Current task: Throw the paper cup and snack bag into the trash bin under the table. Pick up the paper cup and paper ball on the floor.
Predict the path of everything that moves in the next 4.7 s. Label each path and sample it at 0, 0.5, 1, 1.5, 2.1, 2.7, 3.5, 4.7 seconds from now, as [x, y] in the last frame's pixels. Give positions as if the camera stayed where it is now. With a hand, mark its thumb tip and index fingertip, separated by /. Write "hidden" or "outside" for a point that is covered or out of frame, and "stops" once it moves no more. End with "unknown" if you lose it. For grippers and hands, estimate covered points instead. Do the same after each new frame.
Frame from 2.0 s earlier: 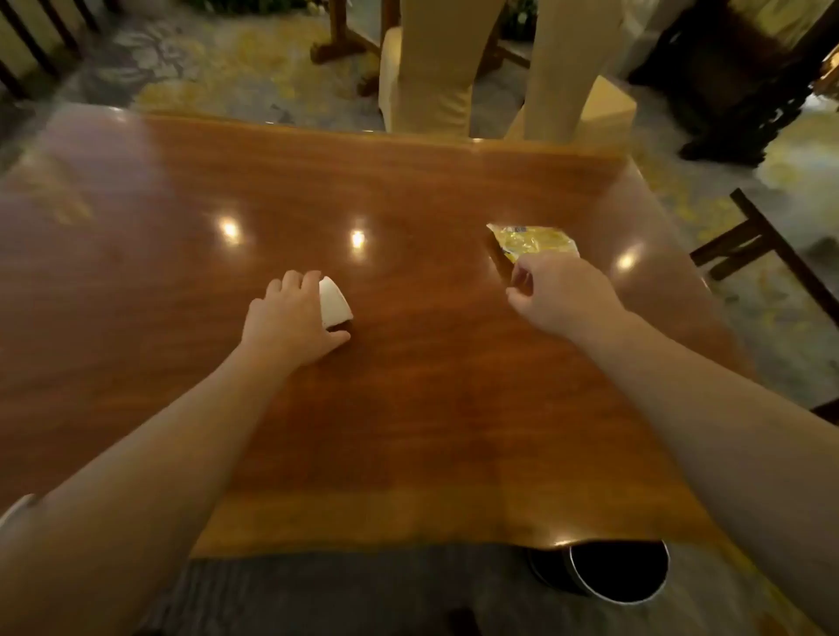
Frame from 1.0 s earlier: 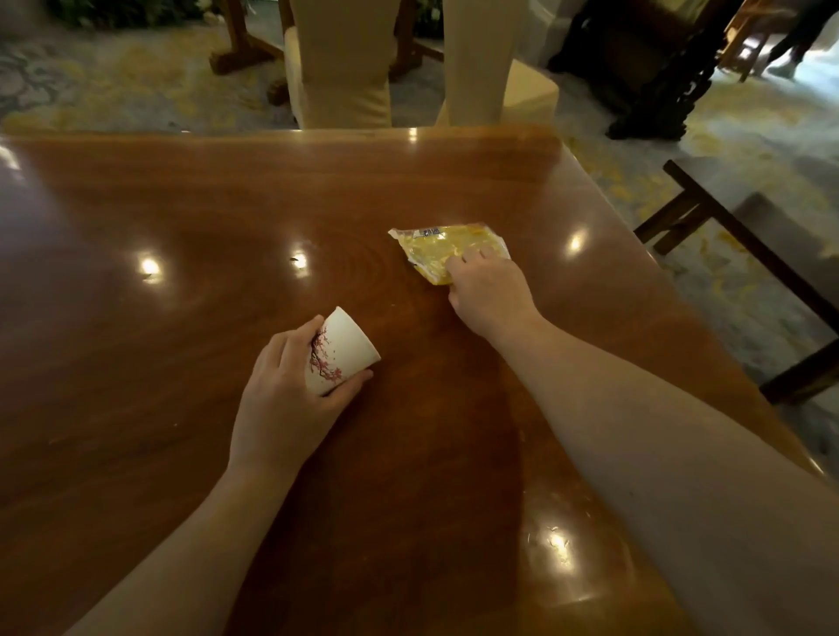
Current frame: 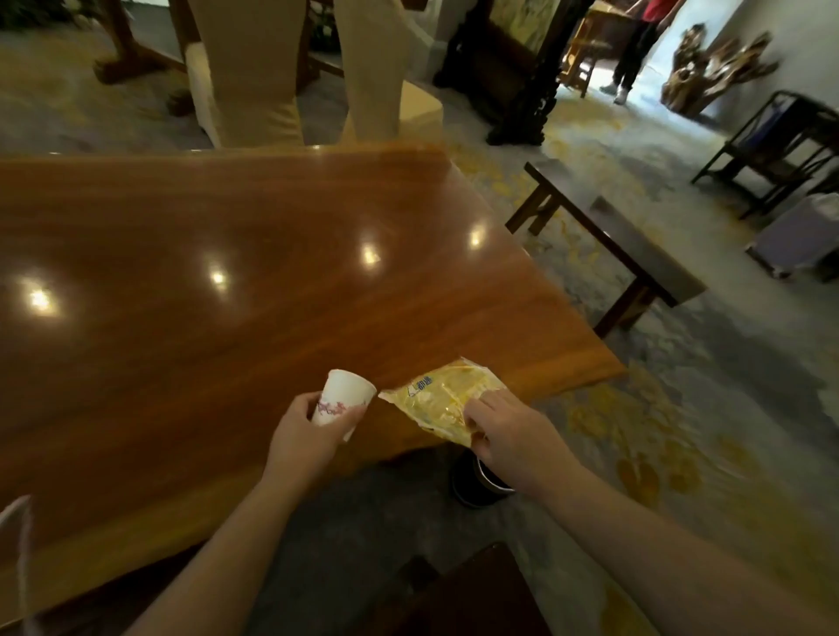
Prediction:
white paper cup with red print: [341, 401] [453, 443] [547, 447] [523, 465] [521, 466] hidden hidden hidden
yellow snack bag: [446, 397] [584, 434] [650, 446] [586, 461] [557, 448] hidden hidden hidden
left hand: [358, 407]/[322, 390] [480, 457]/[429, 424] [575, 450]/[527, 443] [534, 458]/[522, 474] [508, 459]/[500, 464] [464, 507]/[456, 511] unknown
right hand: [476, 435]/[474, 432] [621, 485]/[615, 480] [675, 475]/[676, 473] [606, 487]/[604, 478] [575, 459]/[573, 454] [524, 495]/[523, 489] unknown

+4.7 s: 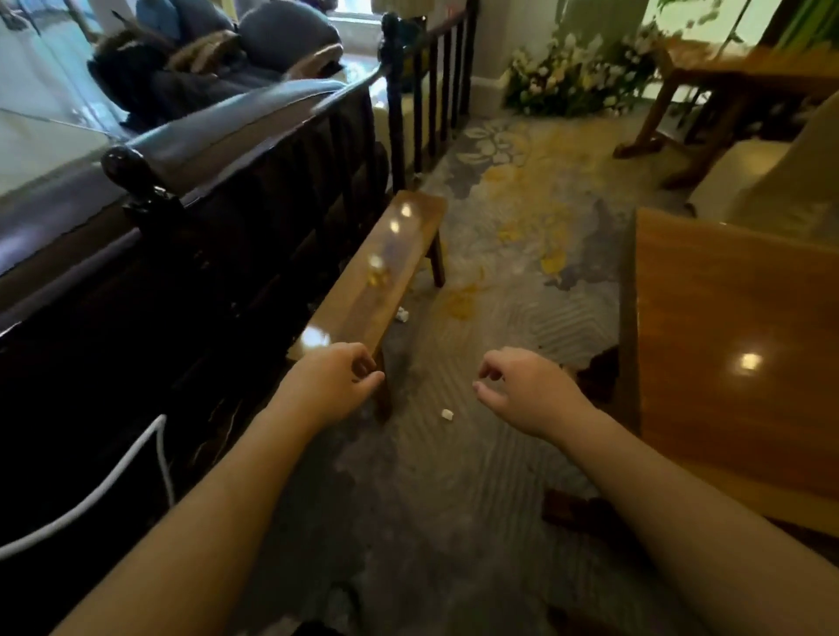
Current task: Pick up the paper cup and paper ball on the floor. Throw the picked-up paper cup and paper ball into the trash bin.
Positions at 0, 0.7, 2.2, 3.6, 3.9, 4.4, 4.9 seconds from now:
white paper cup with red print: [401, 315] [401, 315] [401, 315] [468, 270] [492, 204] [566, 203] outside
crumpled white paper ball: [447, 414] [447, 414] [461, 364] [498, 282] [530, 226] [585, 253] outside
left hand: [384, 376]/[376, 372] [413, 296]/[407, 300] [422, 326]/[416, 326] [472, 276]/[464, 262] [497, 217]/[488, 196] [550, 225]/[582, 186] outside
right hand: [474, 383]/[482, 376] [459, 325]/[464, 327] [461, 359]/[461, 361] [496, 279]/[497, 279] [526, 222]/[531, 221] [576, 244]/[585, 237] outside

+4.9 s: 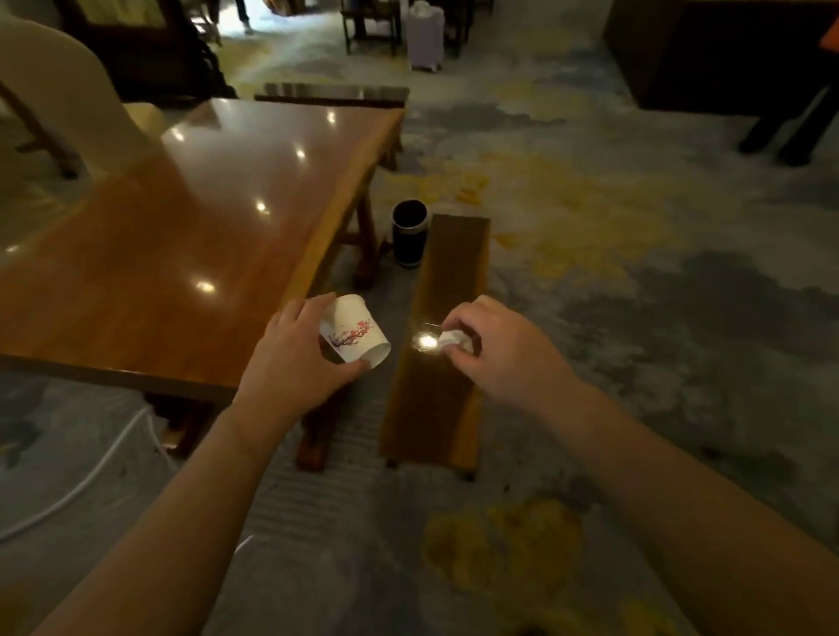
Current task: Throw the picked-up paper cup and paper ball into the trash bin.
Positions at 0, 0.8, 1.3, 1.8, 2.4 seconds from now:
white paper cup with red print: [354, 332] [555, 123] [497, 81] [456, 110] [425, 160]
crumpled white paper ball: [452, 341] [618, 148] [548, 87] [487, 88] [432, 150]
left hand: [371, 366]/[337, 293] [551, 158]/[523, 128] [500, 103]/[468, 84] [461, 125]/[431, 125] [431, 169]/[411, 181]
right hand: [446, 344]/[446, 333] [619, 150]/[617, 146] [547, 90]/[546, 87] [486, 92]/[486, 88] [431, 151]/[431, 150]

